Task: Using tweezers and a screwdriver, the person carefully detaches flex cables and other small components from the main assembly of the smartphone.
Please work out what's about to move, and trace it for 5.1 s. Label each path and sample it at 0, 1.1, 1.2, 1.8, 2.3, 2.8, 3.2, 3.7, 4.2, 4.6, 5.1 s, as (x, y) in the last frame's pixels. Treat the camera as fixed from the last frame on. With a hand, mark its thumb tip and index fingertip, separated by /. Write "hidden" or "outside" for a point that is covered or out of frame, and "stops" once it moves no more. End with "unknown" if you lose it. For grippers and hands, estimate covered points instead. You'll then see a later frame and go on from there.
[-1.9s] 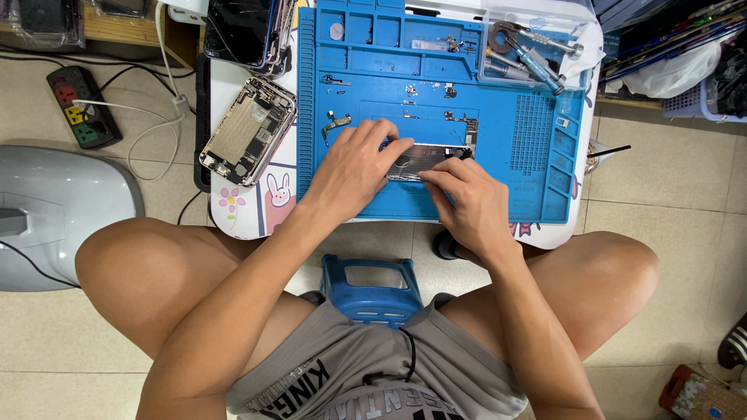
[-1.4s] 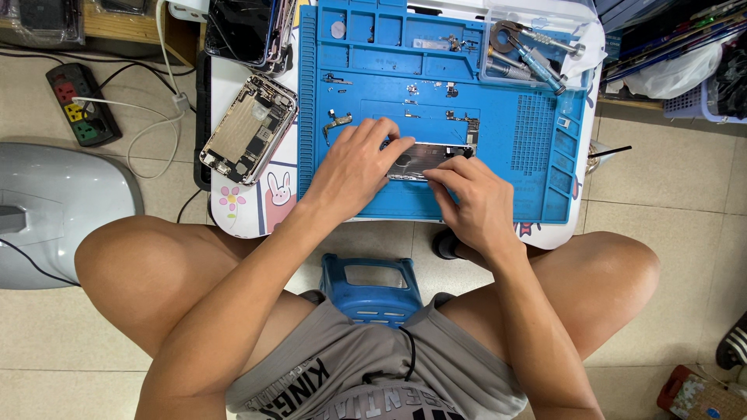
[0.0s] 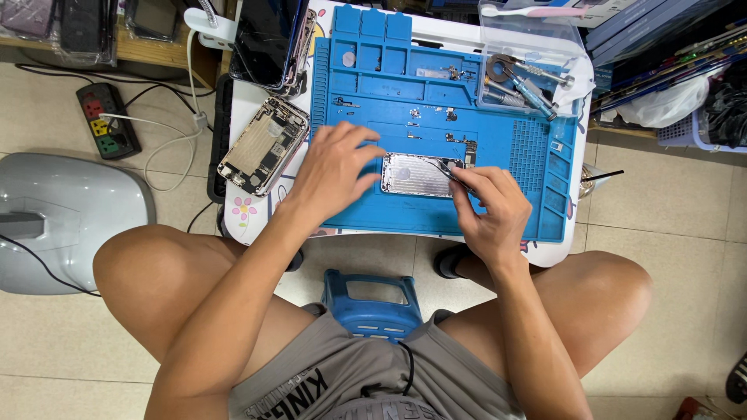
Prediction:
curved metal tweezers: (448, 171) (445, 177) (444, 177) (465, 170) (444, 177) (443, 182) (442, 184) (439, 185) (429, 182) (412, 185) (410, 187)
left hand: (378, 176)/(381, 159) (340, 116)/(336, 113) (339, 113)/(335, 109) (398, 142)/(403, 145) (418, 165)/(427, 168) (412, 169)/(418, 179) (410, 169)/(415, 183) (411, 171)/(415, 184) (388, 189)/(389, 145) (380, 193)/(387, 152) (382, 195)/(390, 153)
right hand: (455, 177)/(450, 171) (453, 182)/(447, 180) (453, 181)/(447, 179) (474, 177)/(470, 164) (450, 185)/(445, 172) (451, 185)/(446, 175) (451, 188)/(445, 180) (450, 187)/(442, 183) (440, 183)/(434, 185) (426, 187)/(422, 193) (422, 190)/(417, 195)

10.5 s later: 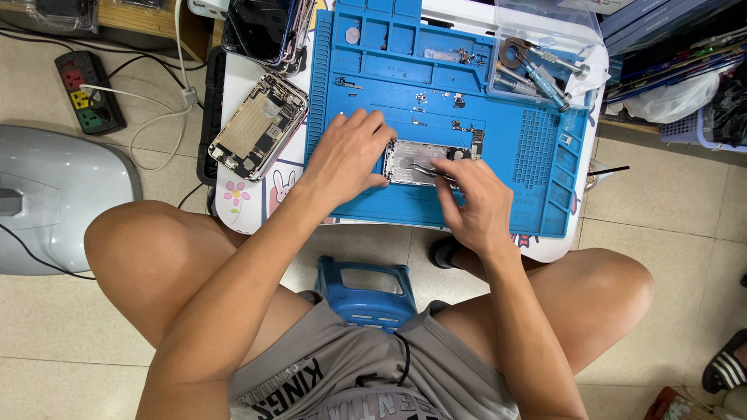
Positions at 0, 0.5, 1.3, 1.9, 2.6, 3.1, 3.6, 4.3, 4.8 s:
curved metal tweezers: (433, 173) (506, 153) (525, 171) (525, 168) (525, 165) (524, 166) (524, 166) (525, 166) (524, 183)
small black flex cable: (348, 83) (348, 83) (348, 83) (348, 83) (352, 82) hidden hidden (399, 173) (403, 176)
left hand: (383, 185)/(388, 142) (378, 180)/(381, 130) (344, 117)/(339, 108) (339, 89)/(340, 85) (342, 84)/(339, 84) (401, 137)/(399, 138) (399, 171)/(395, 174) (387, 178)/(392, 171) (383, 183)/(390, 170)
right hand: (441, 174)/(430, 164) (508, 155)/(509, 138) (526, 183)/(531, 165) (524, 181)/(532, 162) (523, 180)/(532, 161) (523, 179)/(532, 160) (524, 178)/(532, 161) (525, 180)/(531, 163) (417, 188)/(417, 178)

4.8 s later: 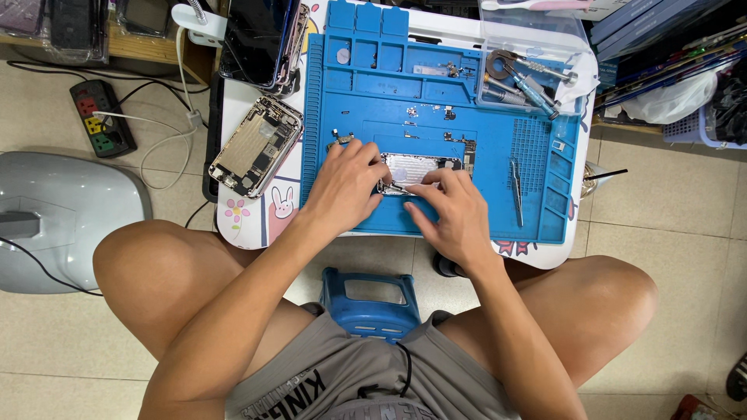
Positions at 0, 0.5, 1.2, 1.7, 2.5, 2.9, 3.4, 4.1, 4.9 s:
right hand: (410, 200)/(409, 190) (396, 198)/(395, 186) (396, 198)/(395, 193) (396, 198)/(395, 192) (395, 198)/(394, 191) (395, 198)/(396, 192) (394, 198)/(397, 194) (408, 200)/(410, 195) (407, 200)/(406, 195)

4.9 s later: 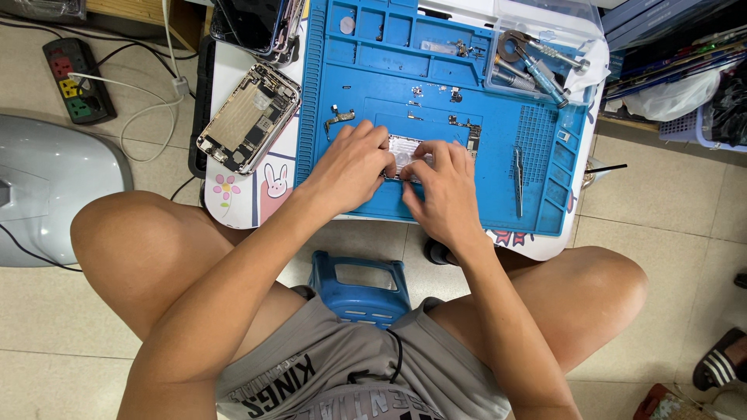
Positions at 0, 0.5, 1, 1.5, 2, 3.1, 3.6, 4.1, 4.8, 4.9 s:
light blue screwdriver: (543, 79) (543, 79) (543, 79) (543, 79) (543, 79) (543, 79) (543, 79) (543, 79) (589, 94) (603, 110)
left hand: (381, 178)/(386, 176) (377, 178)/(393, 159) (374, 176)/(407, 133) (377, 170)/(407, 133) (385, 165)/(396, 152) (398, 167)/(404, 154) (399, 166)/(404, 155) (401, 169)/(408, 153) (407, 159)/(411, 157) (407, 159)/(413, 157)
right hand: (409, 185)/(408, 179) (439, 151)/(439, 146) (434, 143)/(434, 141) (433, 147)/(432, 144) (433, 155)/(431, 152) (432, 158)/(429, 153) (430, 162)/(434, 145) (559, 98)/(574, 84) (595, 101)/(604, 88) (616, 105)/(611, 102)

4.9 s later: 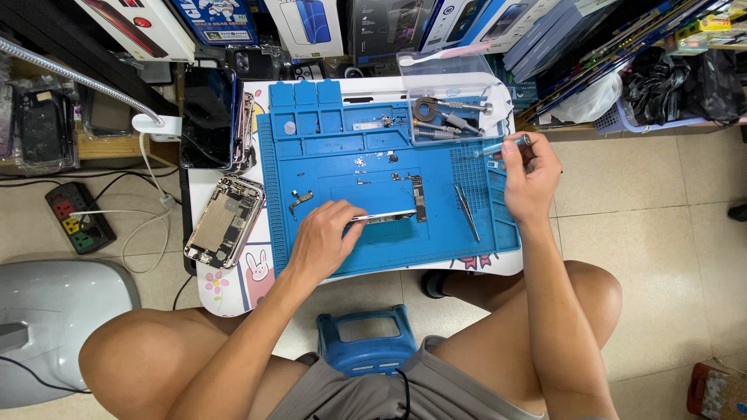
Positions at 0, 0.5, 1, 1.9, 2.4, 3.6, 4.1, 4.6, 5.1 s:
light blue screwdriver: (502, 146) (494, 166) (492, 163) (426, 187) (415, 183) (415, 185) stops
left hand: (361, 221)/(366, 218) (364, 222)/(366, 217) (366, 214)/(366, 220) (359, 215)/(373, 216) (371, 210)/(371, 197) (369, 212)/(371, 206) stops
right hand: (509, 141)/(505, 138) (475, 167)/(480, 174) (474, 159)/(472, 161) (414, 183)/(407, 190) (400, 180)/(397, 189) (402, 179)/(399, 190) (395, 183)/(393, 194) stops

